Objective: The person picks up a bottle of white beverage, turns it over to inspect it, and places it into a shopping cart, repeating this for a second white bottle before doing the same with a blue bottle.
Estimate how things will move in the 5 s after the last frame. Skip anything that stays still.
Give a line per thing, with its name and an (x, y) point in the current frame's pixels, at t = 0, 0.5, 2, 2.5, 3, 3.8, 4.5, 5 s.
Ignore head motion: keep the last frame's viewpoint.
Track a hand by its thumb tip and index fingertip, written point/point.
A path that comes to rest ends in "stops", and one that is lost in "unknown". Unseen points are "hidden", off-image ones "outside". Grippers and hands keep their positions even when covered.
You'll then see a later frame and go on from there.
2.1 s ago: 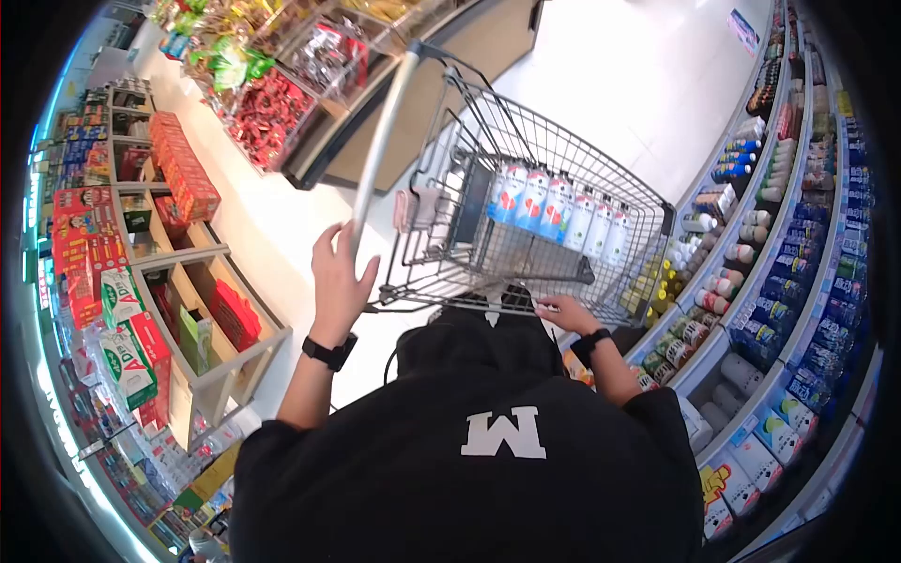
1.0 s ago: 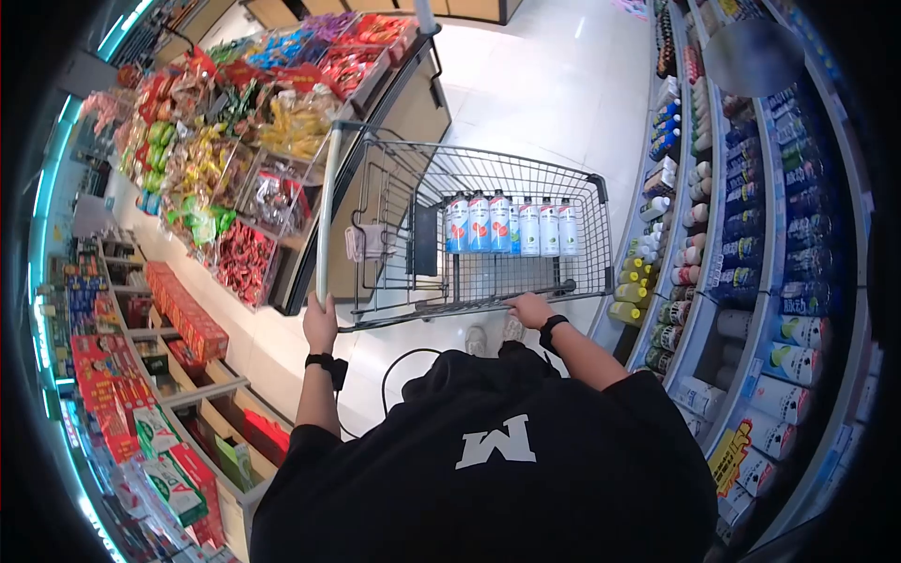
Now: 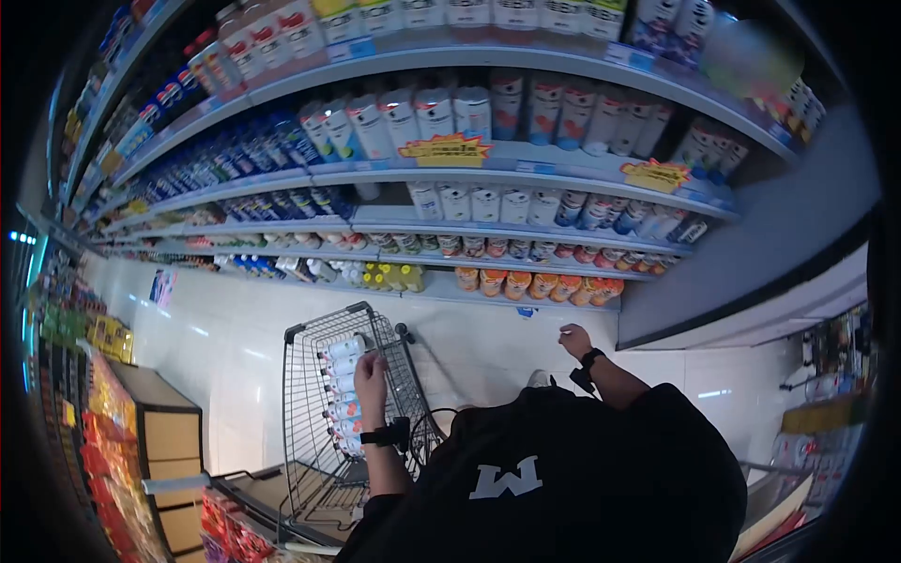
blue and white coconut drink bottle: (473, 115) (473, 115) (474, 111) (504, 117) (502, 118) (507, 161) (512, 160) (514, 158)
left hand: (378, 360)/(377, 354) (465, 325)/(464, 319) (471, 115)/(461, 95) (484, 120)/(478, 95) (496, 123)/(485, 105) (500, 175)/(490, 149) (497, 163)/(496, 151) (499, 160)/(500, 154)
right hand: (561, 336)/(560, 331) (609, 412)/(615, 414) (474, 121)/(491, 111) (493, 123)/(511, 112) (497, 141)/(509, 118) (520, 165)/(517, 147) (535, 165)/(529, 155) (535, 163)/(529, 153)

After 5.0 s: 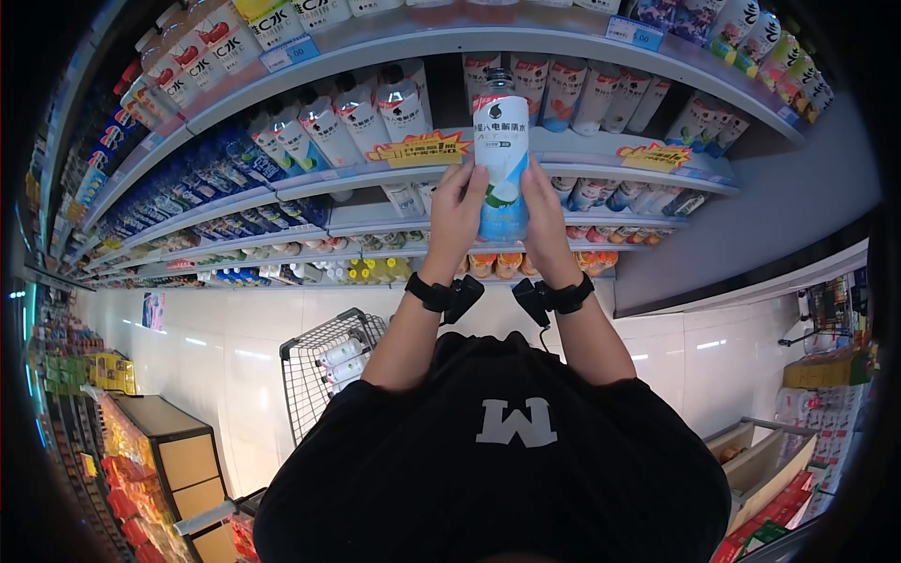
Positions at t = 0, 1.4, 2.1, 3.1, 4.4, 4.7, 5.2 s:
blue and white coconut drink bottle: (500, 159) (506, 163) (500, 169) (510, 163) (443, 257) (332, 353) (277, 444)
left hand: (485, 170)/(484, 157) (488, 178)/(491, 159) (483, 179)/(488, 160) (502, 176)/(501, 155) (434, 266)/(411, 242) (348, 347)/(320, 329) (292, 435)/(281, 432)
right hand: (528, 170)/(518, 152) (524, 180)/(509, 157) (521, 179)/(520, 145) (525, 174)/(525, 145) (455, 260)/(435, 230) (351, 339)/(340, 321) (289, 430)/(284, 417)

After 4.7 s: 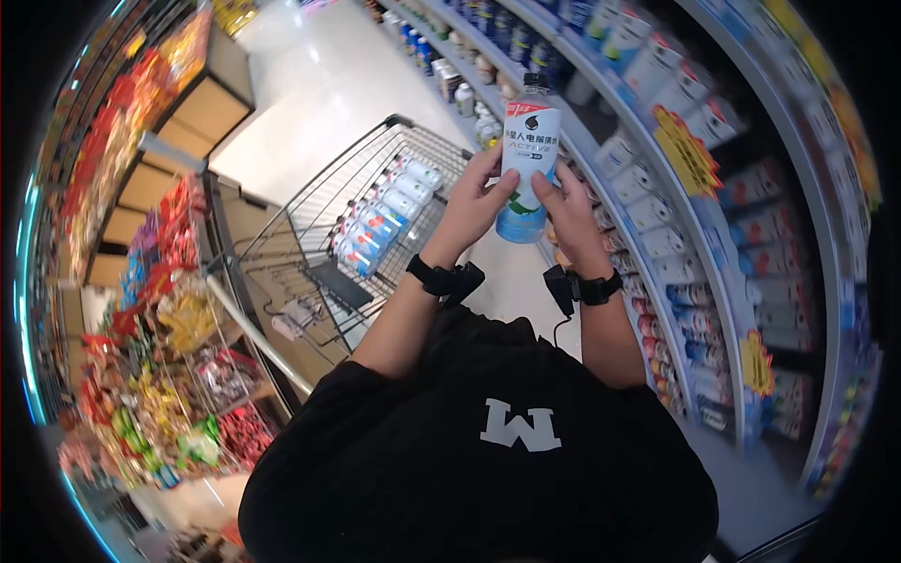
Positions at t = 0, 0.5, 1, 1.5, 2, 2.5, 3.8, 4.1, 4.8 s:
wire shopping cart: (345, 253) (345, 253) (345, 253) (345, 253) (345, 253) (345, 253) (345, 253) (410, 180) (397, 173)
blue and white coconut drink bottle: (528, 162) (390, 161) (395, 202) (398, 207) (398, 206) (404, 209) (387, 175) stops
left hand: (517, 175)/(508, 138) (346, 170)/(337, 158) (377, 200)/(366, 198) (390, 209)/(372, 210) (390, 213)/(375, 212) (392, 223)/(389, 223) (502, 262)/(503, 254) (459, 231)/(459, 207) (423, 233)/(434, 221)
right hand: (534, 175)/(530, 154) (351, 163)/(356, 152) (367, 193)/(374, 191) (380, 206)/(387, 205) (374, 204)/(376, 190) (382, 202)/(385, 187) (538, 423)/(536, 427) (516, 414)/(518, 421) (515, 392)/(512, 397)

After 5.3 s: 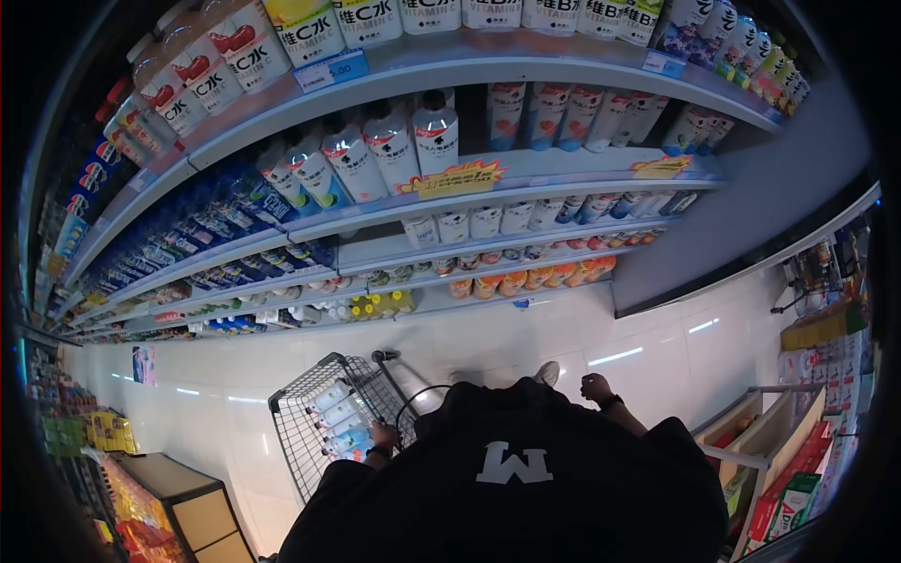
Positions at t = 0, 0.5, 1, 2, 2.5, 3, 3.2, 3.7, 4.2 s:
wire shopping cart: (331, 422) (321, 426) (321, 428) (307, 436) stops
white drink bottle with red fruit picture: (436, 137) (436, 137) (436, 137) (436, 137) (441, 133) (439, 144) (455, 144) (466, 179) (460, 194)
left hand: (389, 425)/(383, 417) (374, 431)/(368, 425) (373, 432)/(368, 430) (424, 173)/(412, 149) (442, 144)/(421, 121) (442, 165)/(411, 127) (443, 180)/(412, 119) (478, 215)/(443, 173) (440, 202)/(451, 192)
right hand: (581, 380)/(579, 381) (570, 387)/(568, 389) (575, 380)/(573, 381) (491, 164)/(494, 141) (443, 148)/(452, 119) (443, 166)/(452, 120) (454, 169)/(465, 111) (483, 177)/(474, 148) (489, 194)/(460, 194)

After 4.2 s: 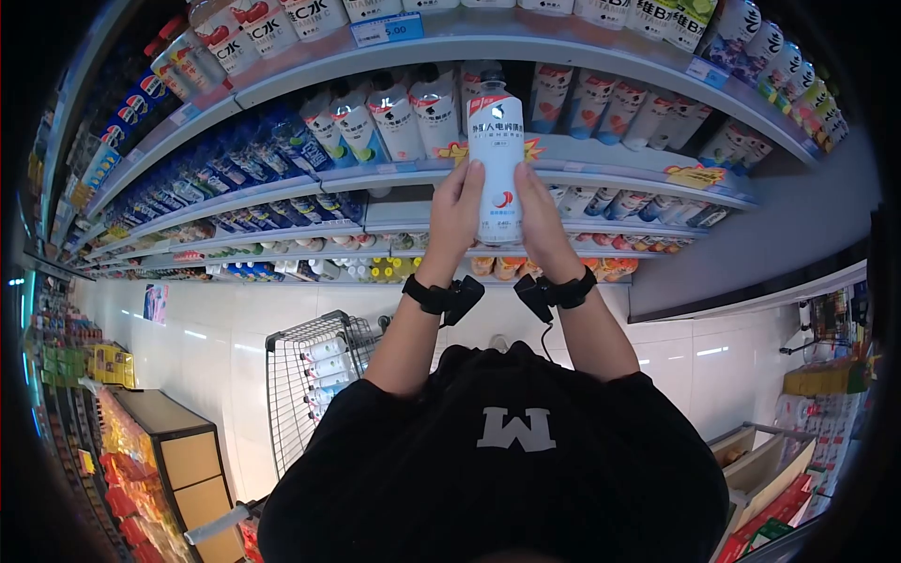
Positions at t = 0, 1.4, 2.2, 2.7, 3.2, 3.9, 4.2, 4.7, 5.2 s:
white drink bottle with red fruit picture: (496, 163) (497, 160) (509, 162) (515, 162) (508, 158) (333, 246) (247, 348) (274, 391) (306, 381)
left hand: (476, 165)/(487, 159) (487, 176)/(488, 152) (502, 172)/(493, 150) (505, 174)/(501, 150) (491, 169)/(492, 152) (327, 269)/(301, 254) (239, 367)/(229, 360) (280, 394)/(279, 398) (307, 381)/(310, 385)
right hand: (523, 165)/(495, 162) (528, 168)/(529, 134) (540, 166)/(543, 135) (544, 167)/(533, 144) (527, 167)/(528, 132) (323, 262)/(317, 223) (238, 364)/(228, 335) (268, 395)/(264, 386) (313, 378)/(311, 373)

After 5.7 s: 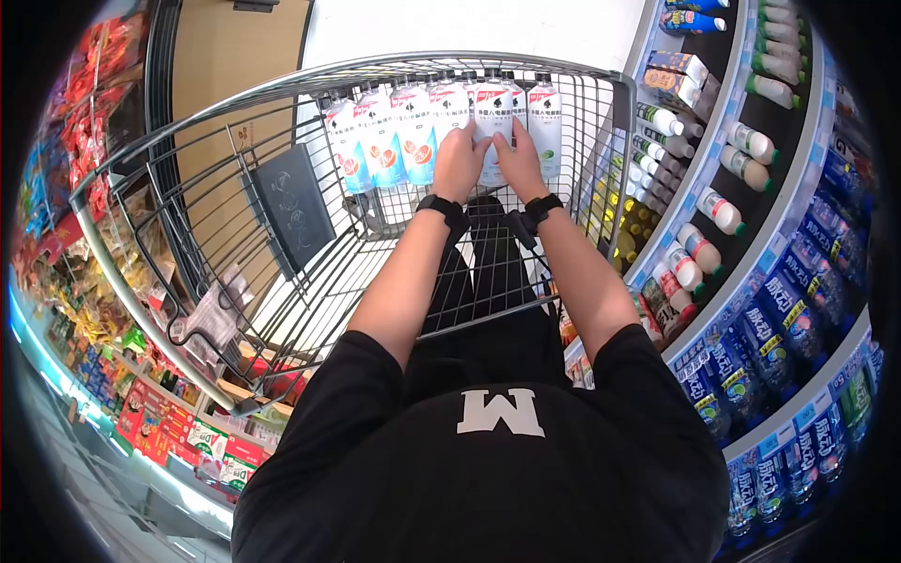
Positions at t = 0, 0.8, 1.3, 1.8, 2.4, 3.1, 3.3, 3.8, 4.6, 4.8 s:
white drink bottle with red fruit picture: (491, 131) (489, 128) (522, 228) (552, 358) hidden hidden hidden hidden hidden hidden
white drink bottle with pink peach picture: (630, 535) (630, 535) (630, 535) (630, 535) (630, 535) (622, 544) (619, 546) (605, 548) stops
left hand: (489, 142)/(475, 127) (483, 147)/(477, 122) (401, 269)/(402, 252) (543, 389)/(548, 368) outside outside outside outside outside outside/(595, 561)
right hand: (493, 136)/(504, 120) (492, 136)/(515, 122) (552, 315)/(561, 292) (587, 455)/(598, 448) outside outside outside outside outside outside

